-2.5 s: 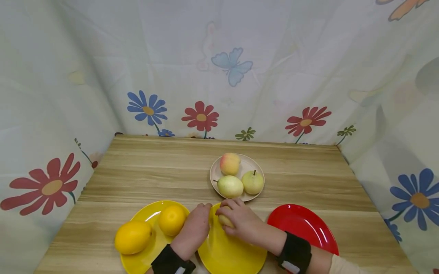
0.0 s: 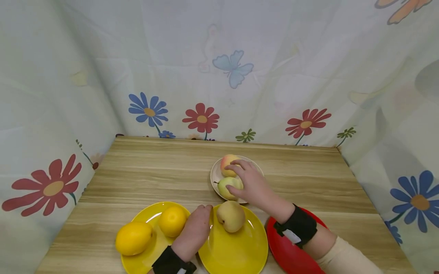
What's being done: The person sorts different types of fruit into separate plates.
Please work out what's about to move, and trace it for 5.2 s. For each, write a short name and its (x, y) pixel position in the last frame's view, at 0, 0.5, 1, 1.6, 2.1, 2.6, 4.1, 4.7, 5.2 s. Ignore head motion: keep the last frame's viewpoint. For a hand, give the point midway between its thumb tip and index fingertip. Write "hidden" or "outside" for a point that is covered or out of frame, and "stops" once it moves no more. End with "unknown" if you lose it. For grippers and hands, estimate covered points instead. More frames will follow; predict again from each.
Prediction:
right hand: (230, 177) (228, 164) (226, 154) (224, 152) (224, 154) (225, 155) (223, 162) stops

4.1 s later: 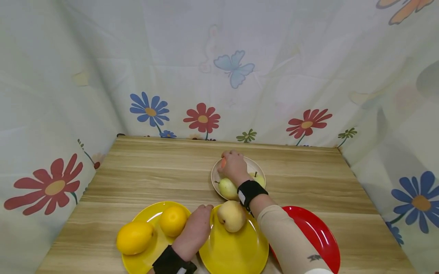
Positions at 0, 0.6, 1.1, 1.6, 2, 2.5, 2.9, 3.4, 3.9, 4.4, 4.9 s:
red-blushed peach: (230, 165) (230, 165) (230, 165) (230, 164) (233, 162) (233, 157) (235, 154) (238, 154) (244, 162) (252, 181) (256, 206)
right hand: (224, 162) (224, 163) (224, 163) (224, 163) (227, 161) (227, 156) (228, 153) (232, 153) (236, 162) (243, 180) (247, 203)

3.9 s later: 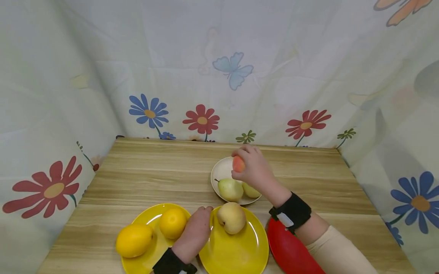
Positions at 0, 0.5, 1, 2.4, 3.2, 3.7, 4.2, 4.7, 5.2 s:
red-blushed peach: (244, 164) (251, 183) (256, 207) (256, 231) (252, 240) (254, 240) stops
right hand: (236, 163) (243, 181) (246, 204) (247, 229) (243, 238) (247, 238) (246, 237) (278, 211) (313, 217)

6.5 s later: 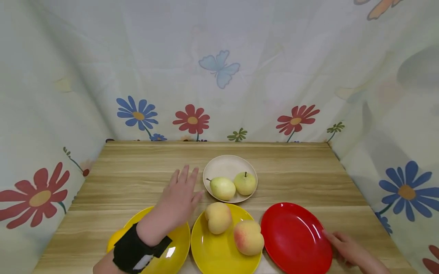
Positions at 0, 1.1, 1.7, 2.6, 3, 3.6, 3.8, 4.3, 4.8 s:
elongated pale green pear: (222, 188) (222, 188) (223, 190) (224, 189) (224, 189) (222, 186) (221, 185) (223, 181) (224, 175)
left hand: (205, 179) (232, 176) (241, 184) (233, 190) (233, 190) (233, 188) (233, 187) (237, 184) (238, 178)

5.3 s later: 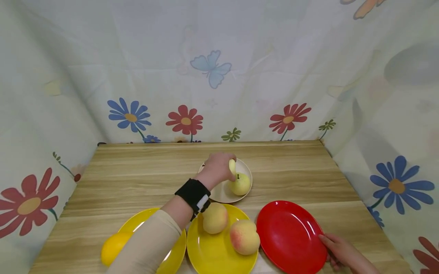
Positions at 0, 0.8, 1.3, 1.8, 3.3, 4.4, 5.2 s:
elongated pale green pear: (226, 169) (256, 167) (272, 181) (282, 198) (287, 217) hidden hidden
left hand: (239, 170) (269, 171) (284, 187) (294, 205) (298, 223) (299, 226) (307, 219)

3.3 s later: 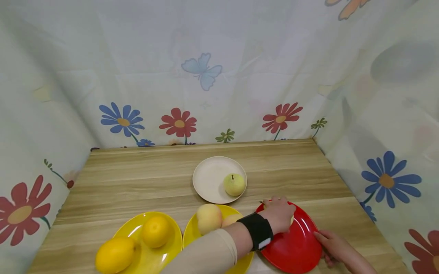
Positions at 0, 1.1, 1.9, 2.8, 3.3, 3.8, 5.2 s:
left hand: (292, 221) (293, 224) (301, 217) (293, 180) (267, 166) (258, 167) (243, 187)

